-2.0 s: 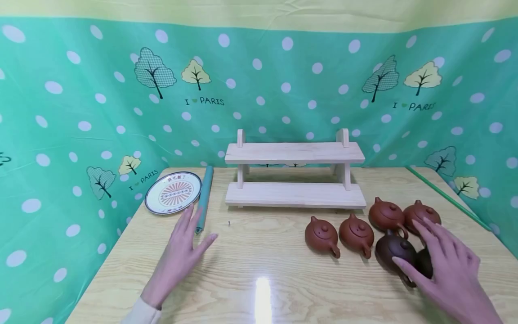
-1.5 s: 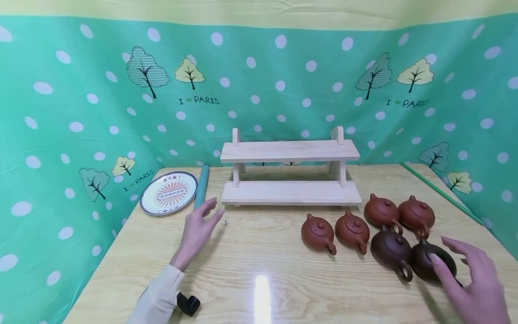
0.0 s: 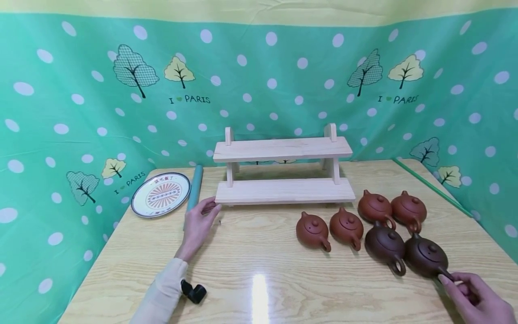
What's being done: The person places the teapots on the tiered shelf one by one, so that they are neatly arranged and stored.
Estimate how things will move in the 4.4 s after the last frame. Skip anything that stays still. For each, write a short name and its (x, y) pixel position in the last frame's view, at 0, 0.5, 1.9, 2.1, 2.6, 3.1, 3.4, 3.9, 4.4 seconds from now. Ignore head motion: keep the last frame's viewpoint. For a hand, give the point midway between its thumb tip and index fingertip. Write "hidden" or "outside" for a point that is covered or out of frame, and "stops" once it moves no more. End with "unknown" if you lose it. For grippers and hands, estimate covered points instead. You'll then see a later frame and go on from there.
dark brown clay teapot: (426, 257) (425, 256) (423, 257) (424, 257) (427, 252) (421, 237) (412, 227) (389, 206) (365, 191)
right hand: (449, 280) (451, 279) (459, 277) (461, 276) (465, 274) (459, 258) (450, 249) (421, 221) (396, 205)

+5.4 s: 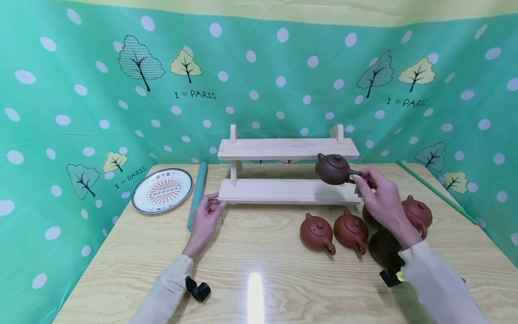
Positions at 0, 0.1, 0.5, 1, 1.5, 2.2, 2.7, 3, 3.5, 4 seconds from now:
dark brown clay teapot: (333, 169) (328, 167) (313, 163) (294, 157) (276, 152) (260, 145) (256, 142) stops
right hand: (354, 179) (350, 177) (333, 171) (312, 164) (292, 157) (273, 150) (266, 146) (263, 146) (276, 153) (294, 164)

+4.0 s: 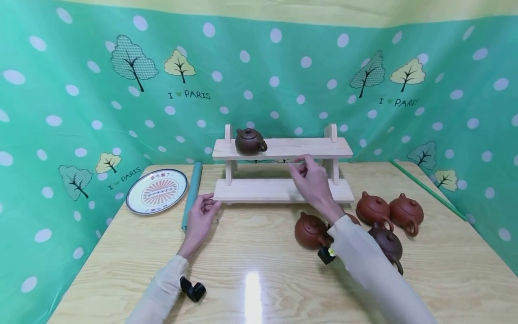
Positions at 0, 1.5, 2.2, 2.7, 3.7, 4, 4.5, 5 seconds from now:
dark brown clay teapot: (386, 245) (386, 245) (386, 245) (386, 245) (384, 240) (384, 240) (383, 237) (384, 223)
right hand: (288, 163) (371, 207) (406, 239) (407, 262) (400, 269) (404, 269) (406, 266) (410, 254)

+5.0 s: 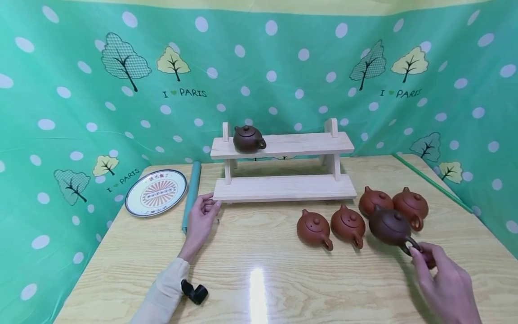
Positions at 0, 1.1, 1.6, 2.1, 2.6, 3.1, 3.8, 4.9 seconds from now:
dark brown clay teapot: (389, 226) (353, 193) (340, 180) (328, 165) (316, 154) (301, 147) (285, 139) (282, 137)
right hand: (415, 251) (378, 210) (362, 195) (350, 178) (337, 165) (320, 155) (300, 146) (310, 153)

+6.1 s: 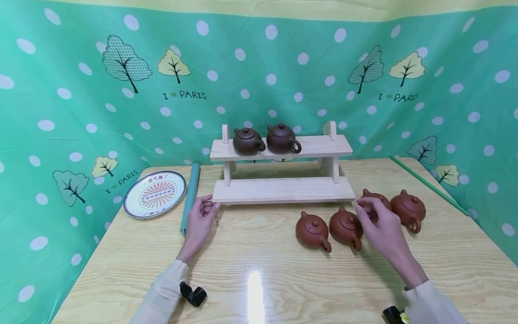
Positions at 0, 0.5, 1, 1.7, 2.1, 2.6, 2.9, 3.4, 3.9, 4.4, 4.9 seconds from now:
red clay teapot: (346, 228) (346, 228) (346, 228) (346, 226) (347, 226) (347, 226) (349, 216) (348, 200) (339, 186) (334, 172) (330, 161)
right hand: (357, 206) (364, 231) (356, 245) (358, 245) (364, 243) (369, 240) (372, 233) (372, 215) (362, 199) (356, 184) (352, 169)

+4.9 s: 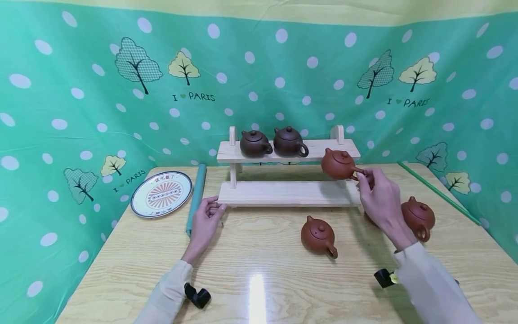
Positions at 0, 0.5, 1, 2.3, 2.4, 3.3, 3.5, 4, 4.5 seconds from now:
red clay teapot: (338, 165) (335, 157) (331, 150) (324, 144) stops
right hand: (360, 174) (358, 165) (352, 156) (342, 148) (342, 148) (349, 191) (348, 204) (343, 232) (335, 250)

